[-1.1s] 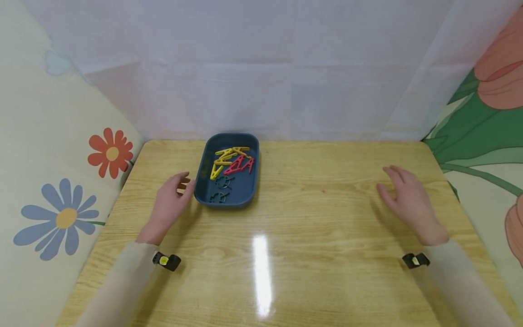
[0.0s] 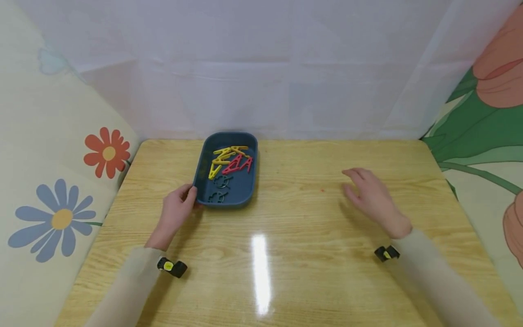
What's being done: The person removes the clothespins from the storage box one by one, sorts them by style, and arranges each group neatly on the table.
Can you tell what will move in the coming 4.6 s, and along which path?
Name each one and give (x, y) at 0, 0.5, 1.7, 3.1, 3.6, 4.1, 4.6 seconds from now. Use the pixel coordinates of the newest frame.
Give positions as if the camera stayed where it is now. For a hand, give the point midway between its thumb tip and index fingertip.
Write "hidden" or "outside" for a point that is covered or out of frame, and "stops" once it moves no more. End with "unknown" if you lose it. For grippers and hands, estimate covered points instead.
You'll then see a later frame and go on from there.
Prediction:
dark green clip: (222, 182) (222, 182) (222, 182) (222, 182) (221, 180) (234, 161) (273, 157)
right hand: (326, 178) (290, 166) (206, 167) (210, 185) (210, 179) (227, 166) (262, 163)

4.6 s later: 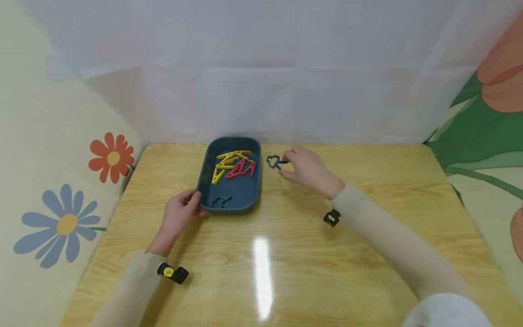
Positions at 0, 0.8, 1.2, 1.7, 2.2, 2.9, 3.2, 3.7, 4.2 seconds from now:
dark green clip: (275, 162) (315, 171) (316, 173) stops
right hand: (265, 167) (300, 177) (301, 179) (298, 181) (298, 182) (299, 181) (296, 175) (271, 167) (230, 172)

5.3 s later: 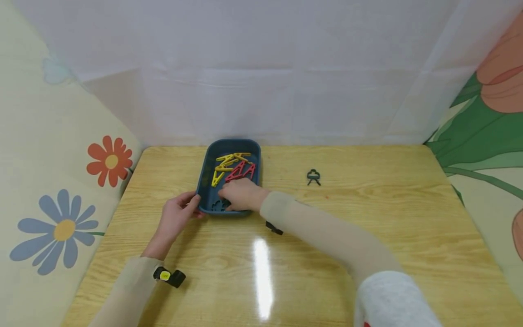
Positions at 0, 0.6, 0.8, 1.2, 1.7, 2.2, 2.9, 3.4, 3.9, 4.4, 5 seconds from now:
dark green clip: (221, 204) (220, 204) (220, 203) (223, 202) (223, 202) (223, 201) (225, 188) (259, 168) (312, 169) (339, 172) (343, 175)
right hand: (209, 206) (211, 204) (211, 203) (212, 200) (211, 200) (212, 199) (216, 185) (252, 168) (300, 171) (325, 175) (329, 182)

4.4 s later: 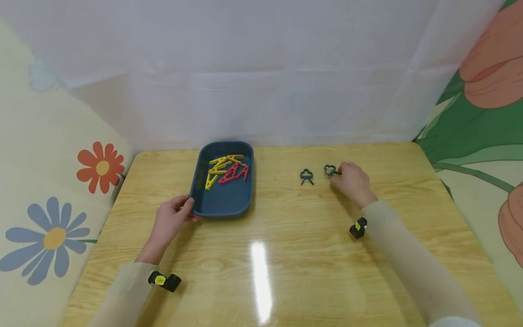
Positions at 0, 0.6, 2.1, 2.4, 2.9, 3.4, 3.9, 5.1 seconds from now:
right hand: (318, 175) (322, 181) (322, 173) (314, 168) (281, 158) (245, 152) (221, 153) (192, 165)

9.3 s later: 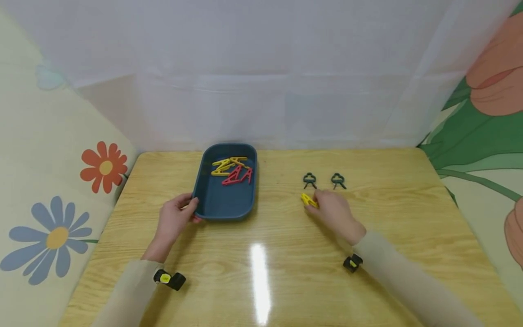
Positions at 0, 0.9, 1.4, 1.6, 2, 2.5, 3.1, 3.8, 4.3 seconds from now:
right hand: (293, 205) (293, 208) (294, 208) (295, 206) (292, 195) (269, 181) (239, 171) (212, 158) (201, 158)

